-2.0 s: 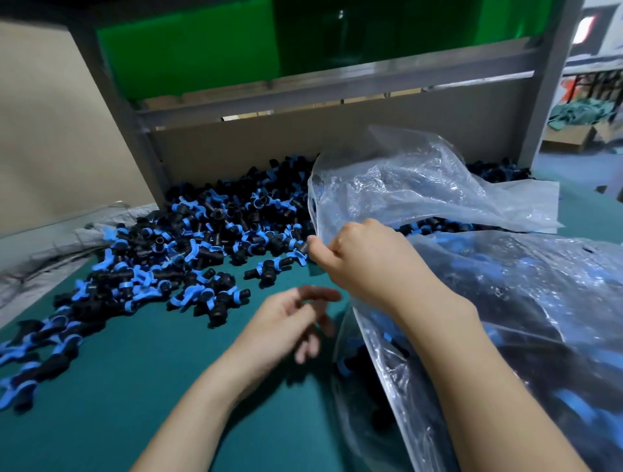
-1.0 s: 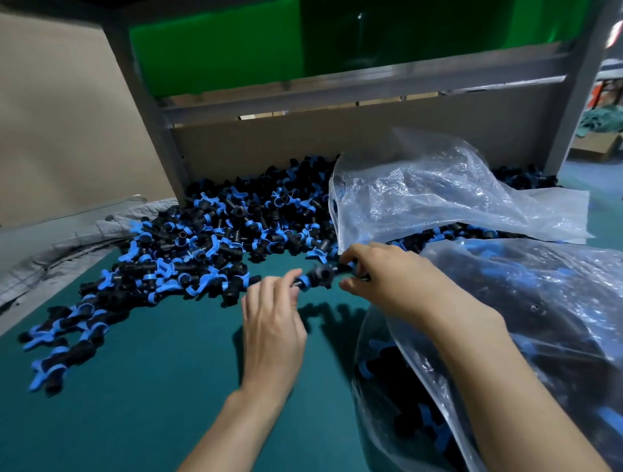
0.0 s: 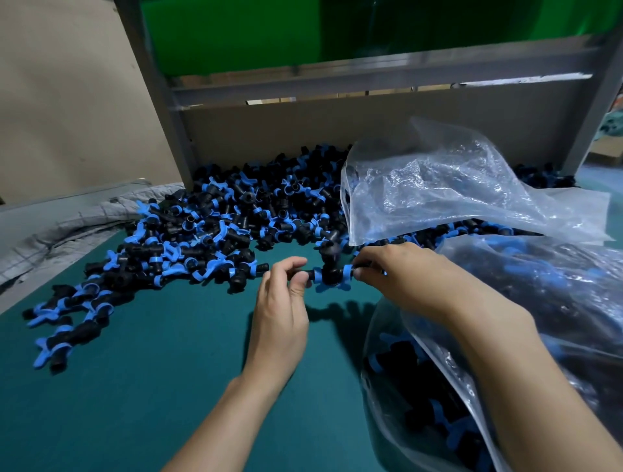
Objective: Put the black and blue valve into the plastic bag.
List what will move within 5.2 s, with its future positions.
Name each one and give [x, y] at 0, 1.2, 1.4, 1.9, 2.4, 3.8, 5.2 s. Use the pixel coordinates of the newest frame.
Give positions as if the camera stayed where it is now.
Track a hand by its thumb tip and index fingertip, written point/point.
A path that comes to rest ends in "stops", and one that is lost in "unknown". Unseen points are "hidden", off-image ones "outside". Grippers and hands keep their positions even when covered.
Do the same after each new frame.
black and blue valve: [331, 273] [306, 268] [328, 288] hidden hidden hidden hidden
black and blue valve: [241, 274] [241, 274] [241, 274] [241, 274] [241, 274] [329, 263] [325, 271]
clear plastic bag of valves: [518, 346] [518, 346] [528, 343] [573, 356] [539, 346] [524, 339] [524, 339]
left hand: [301, 271]/[309, 263] [273, 263]/[286, 265] [294, 279]/[315, 284] unknown
right hand: [354, 266]/[353, 271] [345, 248]/[356, 267] [329, 199]/[344, 244] [310, 191]/[334, 238] [344, 208]/[361, 251] [356, 258]/[359, 252] [343, 257]/[363, 271]

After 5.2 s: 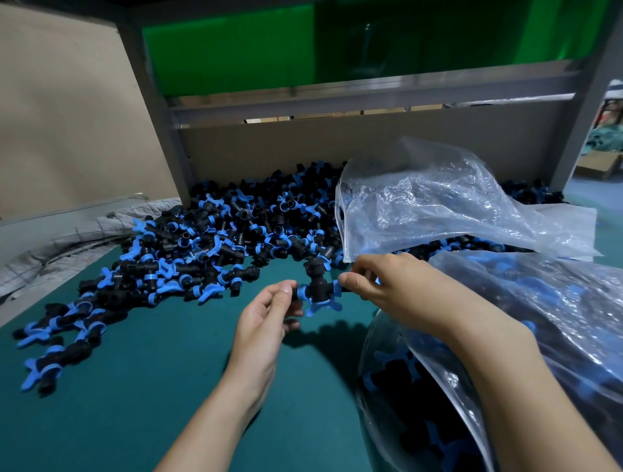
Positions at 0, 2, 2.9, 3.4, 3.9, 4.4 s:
black and blue valve: [237, 278] [237, 278] [252, 286] [326, 297] [322, 299] [319, 298]
clear plastic bag of valves: [514, 356] [528, 363] [506, 355] stops
left hand: [288, 287]/[301, 286] [379, 328]/[390, 322] [237, 286]/[237, 285] [291, 298]/[299, 296] [290, 298]/[297, 294] [286, 294]/[300, 302]
right hand: [337, 275]/[356, 288] [328, 232]/[358, 291] [340, 258]/[352, 294] [346, 288]/[341, 279] [344, 290]/[341, 290] [350, 281]/[353, 298]

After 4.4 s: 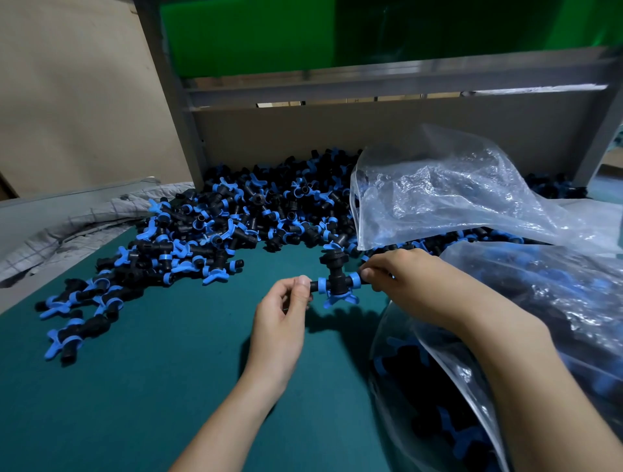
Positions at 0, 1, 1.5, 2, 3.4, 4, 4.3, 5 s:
black and blue valve: [338, 282] [340, 282] [334, 276] [300, 285] hidden hidden hidden hidden
black and blue valve: [220, 271] [220, 271] [220, 271] [220, 271] [220, 271] [232, 258] [314, 283] [342, 279]
left hand: [301, 278]/[314, 286] [306, 278]/[311, 271] [302, 279]/[308, 273] [308, 295]/[312, 283] [334, 301]/[339, 290] [252, 264]/[246, 255] [276, 269]/[290, 264] [298, 280]/[314, 268]
right hand: [365, 268]/[367, 285] [362, 276]/[358, 276] [357, 274]/[354, 275] [303, 290]/[299, 265] [345, 226]/[365, 284] [352, 263]/[366, 284] [351, 283]/[353, 264] [360, 286]/[357, 281]

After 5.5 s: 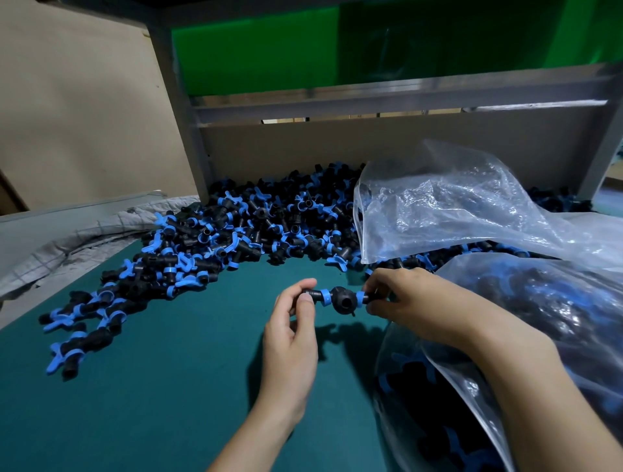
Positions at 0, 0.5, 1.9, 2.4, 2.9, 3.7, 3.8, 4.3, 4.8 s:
black and blue valve: [342, 299] [341, 298] [378, 323] hidden hidden hidden hidden hidden hidden
clear plastic bag of valves: [524, 360] [524, 360] [548, 353] [559, 362] [539, 358] [508, 346] stops
left hand: [304, 296]/[318, 283] [302, 296]/[318, 285] [341, 302]/[348, 328] unknown
right hand: [365, 301]/[363, 296] [363, 300]/[361, 298] [349, 212]/[333, 244] [313, 229]/[324, 262] [329, 244]/[335, 276] [343, 285]/[343, 293] [342, 286]/[341, 293] [340, 298]/[344, 301] [339, 301]/[344, 297]

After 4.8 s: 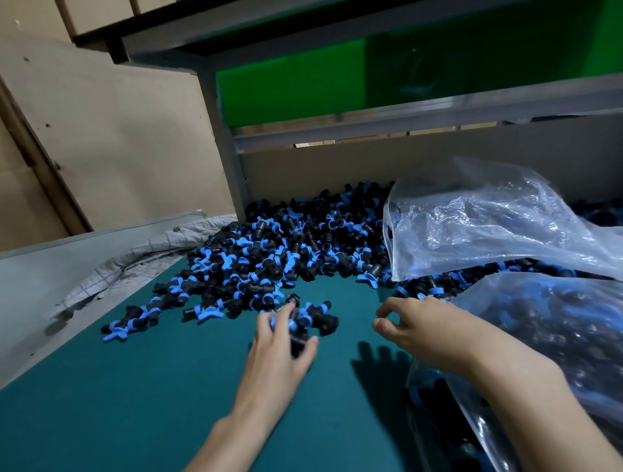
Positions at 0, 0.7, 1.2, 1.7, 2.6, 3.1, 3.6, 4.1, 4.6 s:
black and blue valve: [319, 318] [373, 305] [372, 286] [360, 300] [348, 292] hidden hidden hidden hidden
black and blue valve: [297, 341] [336, 317] [336, 317] [336, 317] [336, 317] [336, 317] [336, 317] [334, 316] [358, 299]
clear plastic bag of valves: [538, 372] [538, 372] [538, 372] [538, 372] [570, 377] outside [608, 393] [575, 389] [575, 389]
left hand: [316, 338]/[294, 301] [382, 334]/[368, 279] [351, 309]/[353, 297] [329, 301]/[339, 298] [318, 299]/[335, 308] unknown
right hand: [371, 318]/[375, 314] [371, 318]/[389, 320] [379, 298]/[393, 315] [394, 298]/[395, 299] [369, 266]/[389, 315] [359, 226]/[369, 287] [374, 233]/[386, 291] [391, 285]/[407, 310] [392, 298]/[388, 284]

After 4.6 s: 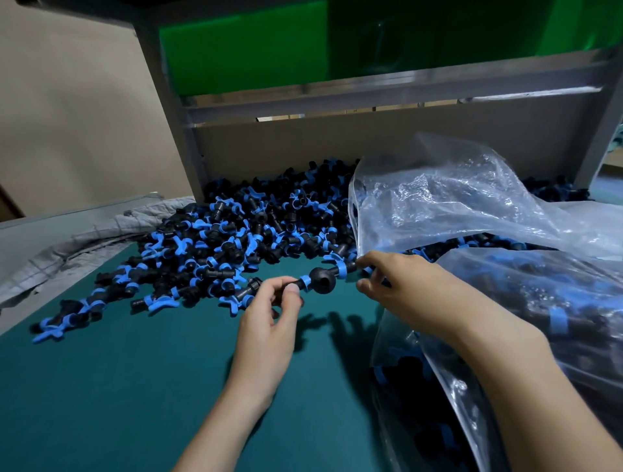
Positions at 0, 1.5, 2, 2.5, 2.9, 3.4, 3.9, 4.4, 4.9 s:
black and blue valve: [241, 295] [241, 295] [241, 295] [241, 295] [245, 289] [315, 286] [322, 282] [321, 285] [317, 289]
clear plastic bag of valves: [523, 354] hidden hidden hidden [535, 358] [526, 356] stops

